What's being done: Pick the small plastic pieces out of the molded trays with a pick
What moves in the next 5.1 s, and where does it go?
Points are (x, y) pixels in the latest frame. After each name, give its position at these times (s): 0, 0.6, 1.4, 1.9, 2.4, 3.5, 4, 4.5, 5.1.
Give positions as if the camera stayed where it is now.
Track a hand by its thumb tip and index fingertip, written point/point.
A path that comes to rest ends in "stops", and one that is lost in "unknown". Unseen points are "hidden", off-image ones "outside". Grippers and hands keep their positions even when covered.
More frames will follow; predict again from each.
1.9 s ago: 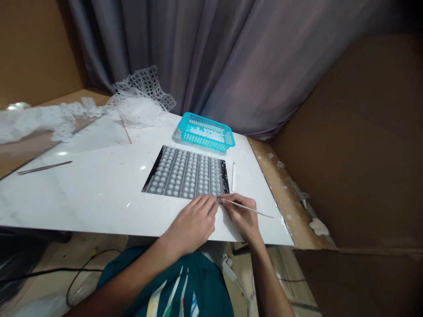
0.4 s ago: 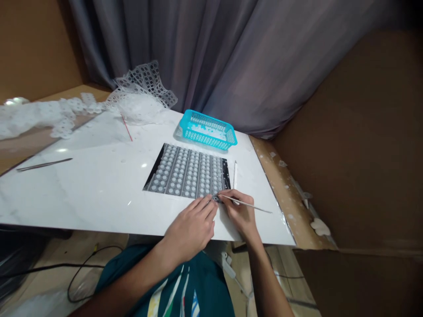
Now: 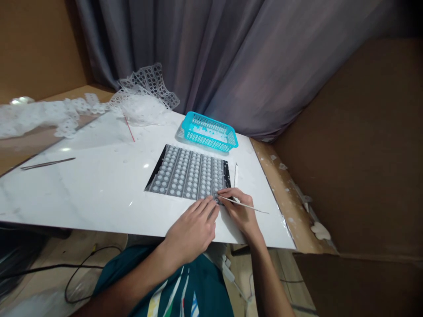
thin metal pick: (243, 205) (241, 207) (244, 202) (239, 209) (243, 196) (236, 201) (237, 197) (243, 190) (233, 195)
right hand: (221, 196)/(220, 198) (220, 198)/(220, 200) (222, 195)/(219, 197) (221, 198)/(218, 201) (222, 191)/(221, 193) (221, 192)/(218, 195) (221, 188)/(217, 190) (221, 184)/(222, 189) (219, 186)/(215, 189)

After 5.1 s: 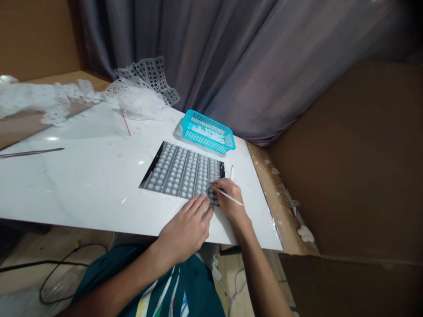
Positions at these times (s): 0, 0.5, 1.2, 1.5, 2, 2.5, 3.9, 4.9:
thin metal pick: (228, 196) (240, 187) (235, 183) (227, 190) (238, 180) (234, 179) (232, 184) (234, 179)
right hand: (215, 187)/(211, 190) (221, 179)/(219, 181) (215, 181)/(216, 184) (216, 181)/(212, 183) (219, 176)/(219, 177) (217, 177)/(216, 179) (219, 175)/(214, 175) (217, 178)/(218, 179)

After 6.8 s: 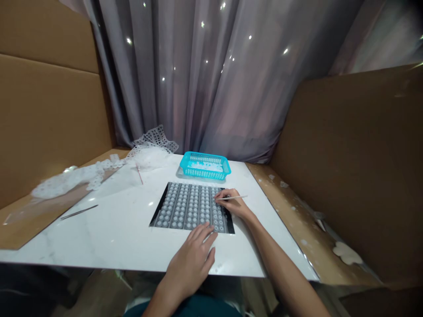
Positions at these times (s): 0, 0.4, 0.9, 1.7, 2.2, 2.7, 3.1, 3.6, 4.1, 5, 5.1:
thin metal pick: (231, 198) (226, 201) (227, 191) (229, 193) (229, 193) (220, 199) (228, 190) (228, 191) (227, 193) (228, 183) (228, 185)
right hand: (216, 200)/(219, 203) (217, 199)/(214, 201) (217, 196)/(215, 197) (215, 196)/(215, 197) (216, 195)/(216, 198) (216, 198)/(213, 198) (217, 191)/(218, 195) (215, 192)/(215, 195) (215, 193)/(216, 197) (216, 186)/(218, 189) (216, 186)/(217, 189)

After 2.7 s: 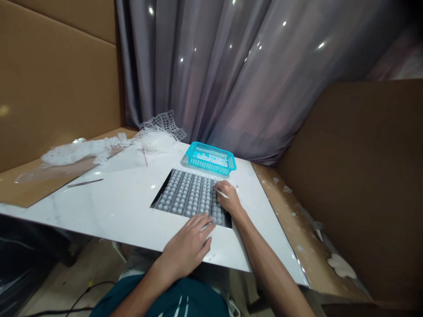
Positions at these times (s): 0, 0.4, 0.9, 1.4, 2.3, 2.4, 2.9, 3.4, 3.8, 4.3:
thin metal pick: (222, 193) (231, 186) (231, 186) (229, 188) (232, 178) (232, 180) (231, 182) (221, 183) (233, 177) (229, 179)
right hand: (218, 191)/(215, 191) (220, 184)/(221, 188) (218, 186)/(218, 188) (218, 187)/(218, 190) (220, 180)/(221, 183) (219, 180)/(220, 182) (218, 182)/(218, 184) (217, 184)/(215, 185) (220, 177)/(222, 182) (217, 179)/(217, 181)

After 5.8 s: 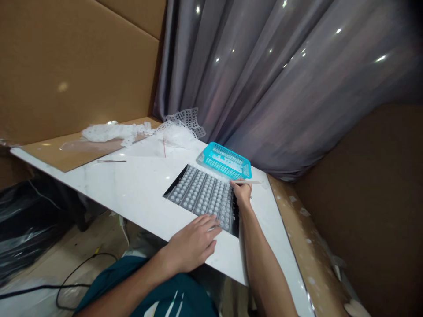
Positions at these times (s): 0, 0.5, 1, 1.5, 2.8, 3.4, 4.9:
thin metal pick: (246, 181) (247, 180) (246, 181) (247, 185) (239, 189) (246, 183) (234, 186)

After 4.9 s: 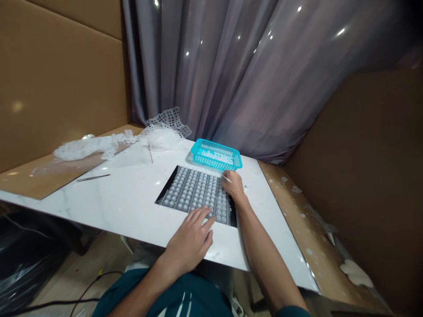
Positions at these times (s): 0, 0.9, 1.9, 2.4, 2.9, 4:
thin metal pick: (227, 179) (235, 174) (234, 218) (232, 229) (229, 223) (226, 224)
left hand: (211, 231)/(219, 218) (210, 232)/(218, 223) (211, 242)/(215, 225) stops
right hand: (224, 179)/(223, 179) (224, 177)/(221, 177) (214, 217)/(213, 220) (214, 217)/(211, 219) (209, 216)/(208, 218) (209, 215)/(205, 217)

